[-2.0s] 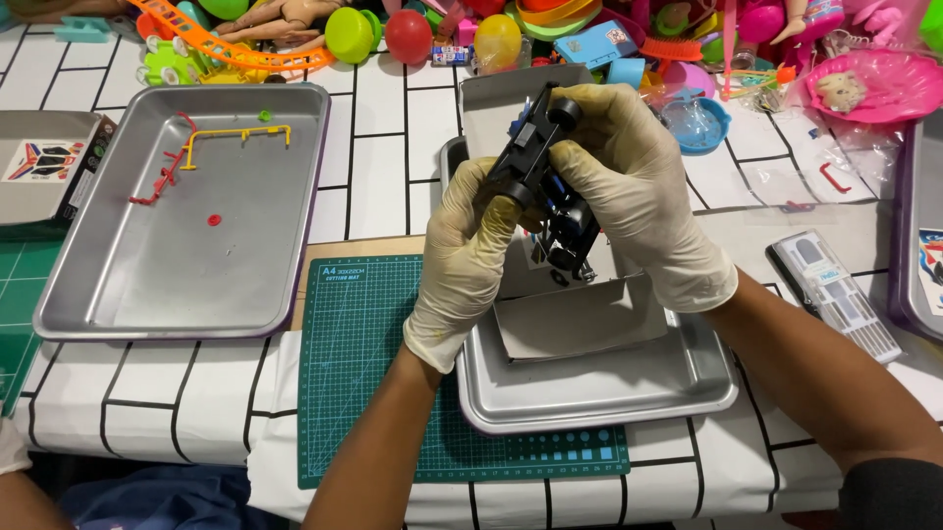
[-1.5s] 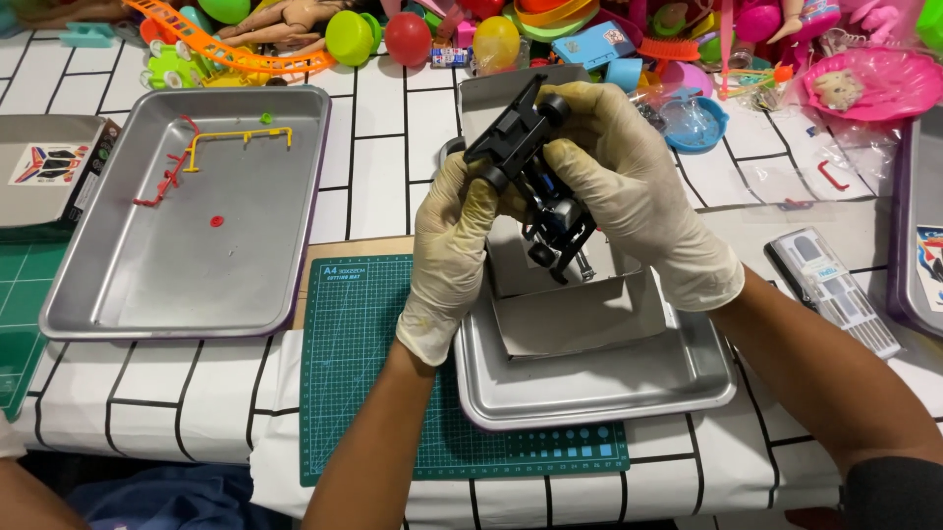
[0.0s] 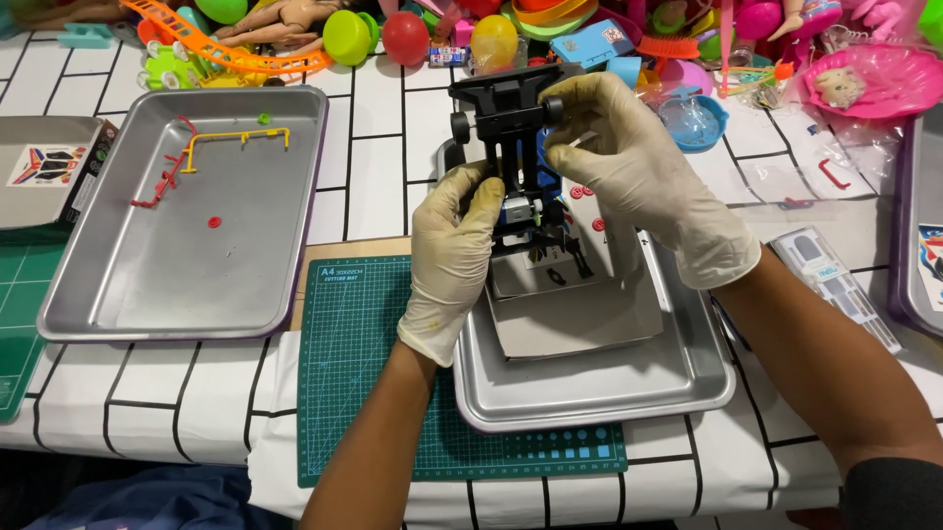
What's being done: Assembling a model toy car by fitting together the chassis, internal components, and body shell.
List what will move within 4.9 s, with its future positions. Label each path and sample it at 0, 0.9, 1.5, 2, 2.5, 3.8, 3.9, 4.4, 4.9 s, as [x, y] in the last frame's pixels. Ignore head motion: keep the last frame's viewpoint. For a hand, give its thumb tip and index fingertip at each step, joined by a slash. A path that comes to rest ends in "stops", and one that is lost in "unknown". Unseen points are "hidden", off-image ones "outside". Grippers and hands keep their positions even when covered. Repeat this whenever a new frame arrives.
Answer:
black toy car chassis: [516, 165] [507, 169] [524, 180] [527, 186] [528, 189] [508, 171] stops
left hand: [497, 180]/[498, 169] [482, 180]/[453, 118] [491, 191]/[472, 126] [496, 189]/[475, 125] [496, 189]/[474, 130] [475, 179]/[443, 115] stops
right hand: [556, 155]/[546, 101] [575, 132]/[559, 113] [579, 142]/[542, 99] [583, 143]/[540, 127] [579, 143]/[546, 130] [542, 154]/[547, 130] [562, 116]/[544, 129] [563, 113]/[544, 150] [559, 112]/[547, 159]

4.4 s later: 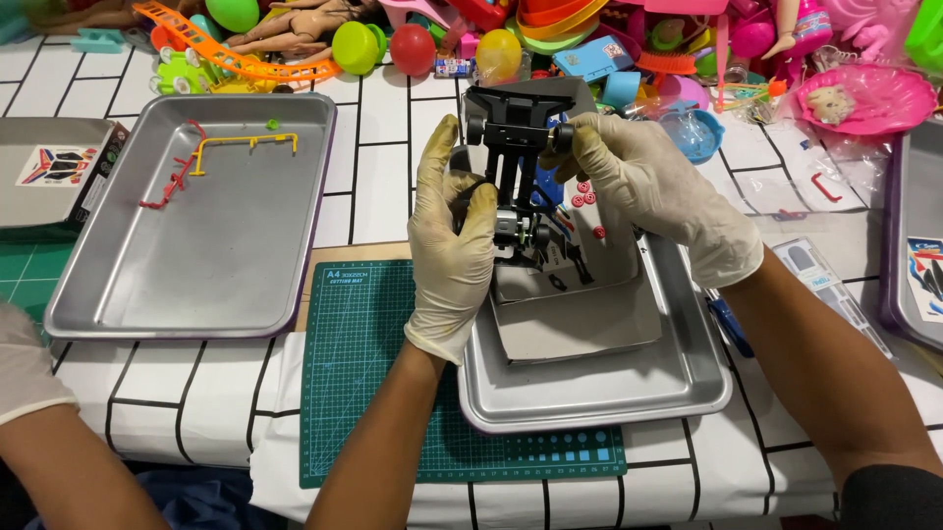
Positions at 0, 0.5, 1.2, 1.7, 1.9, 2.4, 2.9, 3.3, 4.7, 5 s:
black toy car chassis: [513, 177] [515, 178] [516, 178] [518, 179] [475, 165] [469, 167] [447, 163] [398, 157] [430, 187] [452, 187]
blue car body shell: [545, 181] [545, 181] [545, 181] [545, 181] [545, 181] [536, 166] [534, 189] [561, 102] [447, 173] [447, 176]
left hand: [481, 184]/[449, 120] [482, 184]/[450, 119] [493, 186]/[464, 129] [503, 185]/[501, 166] [461, 174]/[456, 155] [446, 173]/[452, 157] [433, 172]/[437, 156] [379, 172]/[385, 188] [478, 173]/[470, 158] [455, 169]/[450, 156]
right hand: [569, 123]/[550, 158] [566, 122]/[552, 167] [552, 142]/[543, 145] [574, 128]/[544, 118] [564, 156]/[553, 139] [577, 181]/[545, 114] [572, 203]/[547, 138] [603, 134]/[586, 82] [510, 209]/[511, 148] [564, 152]/[527, 129]

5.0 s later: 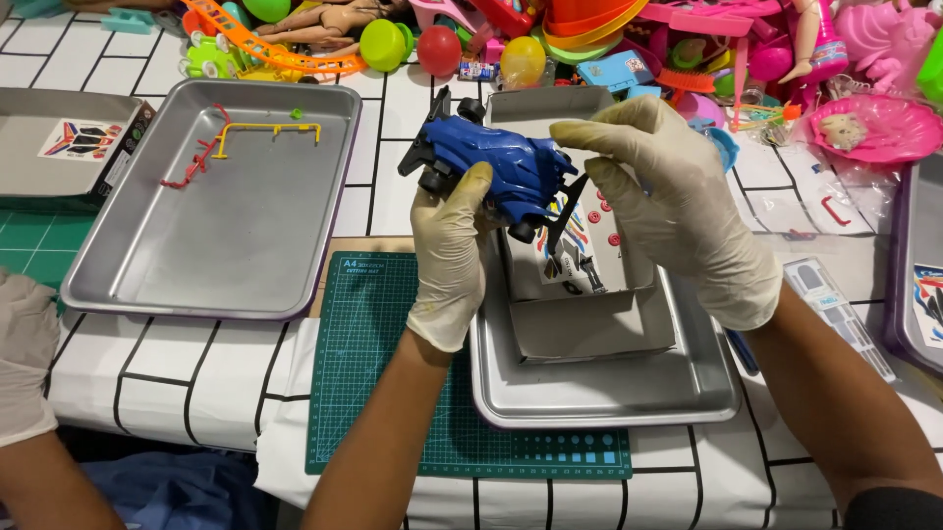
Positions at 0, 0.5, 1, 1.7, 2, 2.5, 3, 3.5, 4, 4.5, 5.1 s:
black toy car chassis: [479, 184] [476, 172] [474, 173] [474, 172] [474, 173] [474, 171] [475, 172] [474, 172] [462, 170] [465, 172] [487, 205]
blue car body shell: [498, 166] [502, 167] [493, 172] [495, 170] [495, 171] [495, 170] [494, 171] [497, 170] [479, 163] [473, 167] [522, 174]
left hand: [484, 167]/[479, 154] [474, 161]/[486, 157] [474, 162]/[475, 146] [496, 167]/[475, 145] [498, 167]/[478, 147] [508, 171]/[486, 142] [508, 171]/[485, 143] [506, 173]/[484, 145] [500, 161]/[435, 133] [509, 162]/[450, 134] [468, 159]/[472, 187]
right hand: [596, 156]/[562, 131] [555, 208]/[528, 173] [552, 215]/[521, 175] [546, 220]/[519, 181] [545, 222]/[521, 180] [546, 222]/[522, 177] [546, 221]/[522, 179] [543, 224]/[523, 180] [577, 246]/[573, 233] [570, 278]/[576, 265] [563, 195]/[555, 154]

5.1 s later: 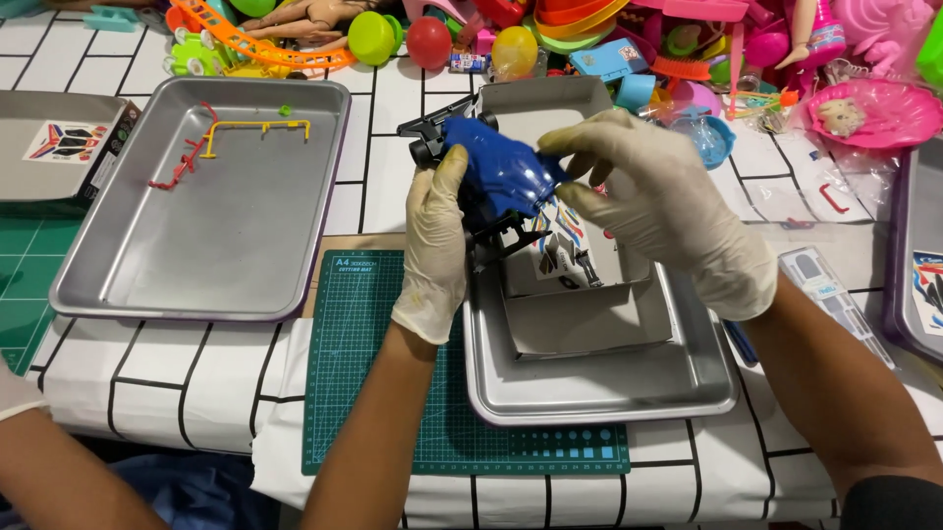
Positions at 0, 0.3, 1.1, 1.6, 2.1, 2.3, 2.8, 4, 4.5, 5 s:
black toy car chassis: [477, 199] [450, 175] [467, 167] [480, 167] [508, 181] [517, 177] [527, 181] [525, 186] [534, 191] [536, 199]
blue car body shell: [502, 166] [571, 143] [513, 157] [528, 162] stops
long black plastic clip: [588, 269] [588, 269] [588, 269] [581, 261] [578, 169] [571, 158] [554, 160] [528, 177] [529, 188] [529, 195]
left hand: [457, 152]/[462, 180] [416, 148]/[427, 142] [467, 184]/[453, 163] [462, 181]/[450, 159] [504, 172]/[514, 165] [514, 181]/[519, 155] [524, 184]/[509, 156] [489, 190]/[491, 163] [510, 198]/[512, 169] [512, 199]/[512, 169]
right hand: [554, 187]/[545, 145] [631, 162]/[610, 144] [569, 212]/[558, 184] [589, 249]/[577, 239] [602, 156]/[602, 140] [608, 137]/[603, 138] [574, 141]/[588, 151] [550, 169]/[533, 153] [543, 174]/[537, 156] [537, 178]/[532, 167]

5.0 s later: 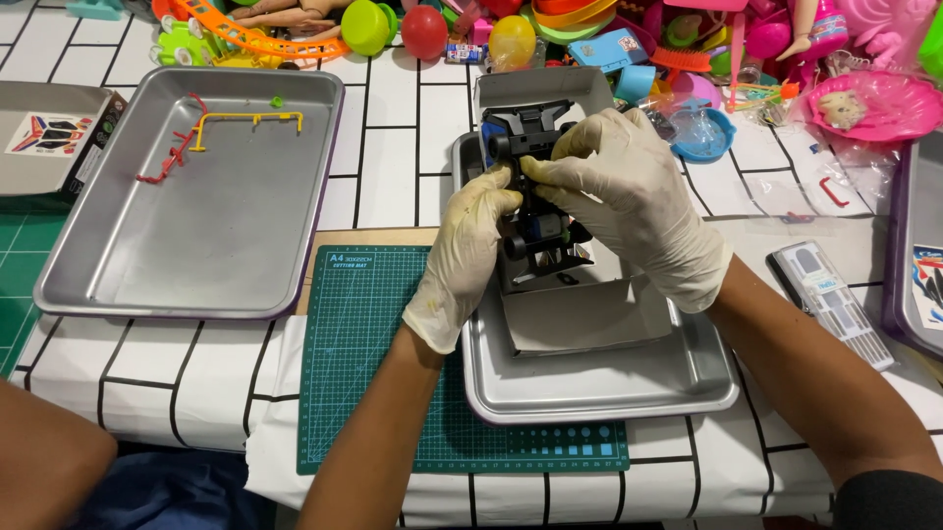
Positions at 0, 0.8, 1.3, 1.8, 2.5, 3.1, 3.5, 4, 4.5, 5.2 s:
black toy car chassis: [535, 194] [530, 172] [477, 163] [474, 166] [483, 159] [472, 174] stops
blue car body shell: [495, 137] [495, 137] [495, 137] [517, 157] [594, 65] [490, 162] stops
long black plastic clip: [529, 191] [528, 169] [480, 161] [474, 160] [477, 153] hidden hidden hidden hidden hidden
left hand: [511, 195]/[510, 163] [498, 184]/[496, 161] [460, 150]/[486, 138] [467, 169]/[465, 146] [478, 163]/[467, 139] [494, 158]/[470, 134] [481, 153]/[470, 135] [478, 152]/[478, 130] [487, 151]/[486, 131] [486, 152]/[486, 133]
right hand: [536, 173]/[531, 162] [567, 158]/[566, 132] [588, 147]/[583, 140] [553, 205]/[533, 163] [638, 111]/[637, 55] [568, 186]/[529, 150] [562, 190]/[525, 149] [550, 198]/[522, 156] [543, 203]/[517, 159] [541, 207]/[515, 162]

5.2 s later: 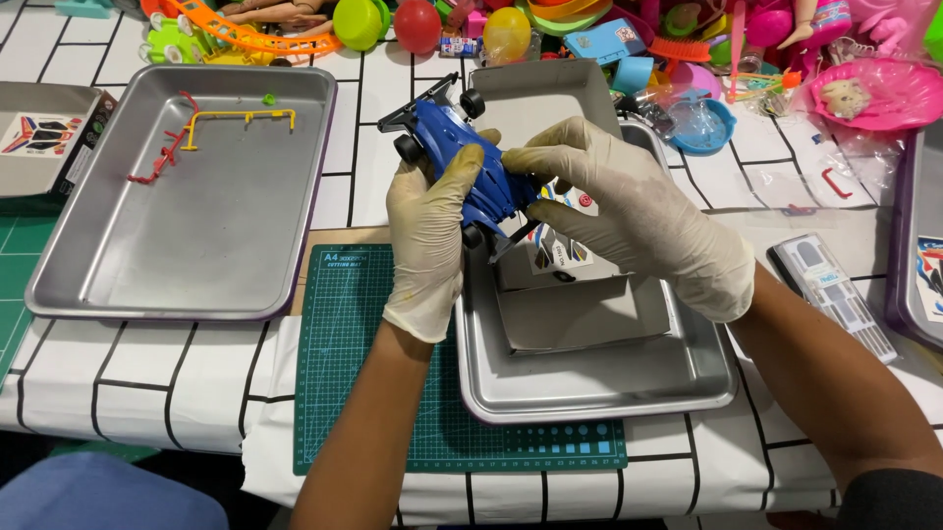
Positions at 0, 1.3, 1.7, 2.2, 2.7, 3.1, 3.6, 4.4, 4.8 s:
black toy car chassis: [460, 168] [439, 166] [433, 166] [428, 167] [437, 166] [439, 166] [442, 166] [452, 164] [454, 162]
blue car body shell: [471, 162] [455, 158] [446, 155] [441, 154] [445, 158] [447, 158] [449, 157] [460, 153] [463, 153]
small black body latch: [563, 275] [548, 235] [550, 173] [504, 189] [515, 170] [517, 168] [521, 168] [530, 159] [535, 160]
left hand: [477, 149]/[477, 130] [473, 140]/[436, 122] [465, 141]/[428, 128] [449, 142]/[417, 117] [459, 147]/[419, 122] [460, 149]/[423, 130] [462, 148]/[417, 124] [474, 150]/[436, 129] [481, 150]/[442, 128]
right hand: [534, 204]/[506, 159] [558, 255]/[547, 240] [556, 178]/[551, 168] [516, 194]/[515, 184] [525, 168]/[531, 163] [527, 164]/[530, 161] [531, 158]/[536, 162] [538, 151]/[548, 158] [544, 154]/[548, 152]

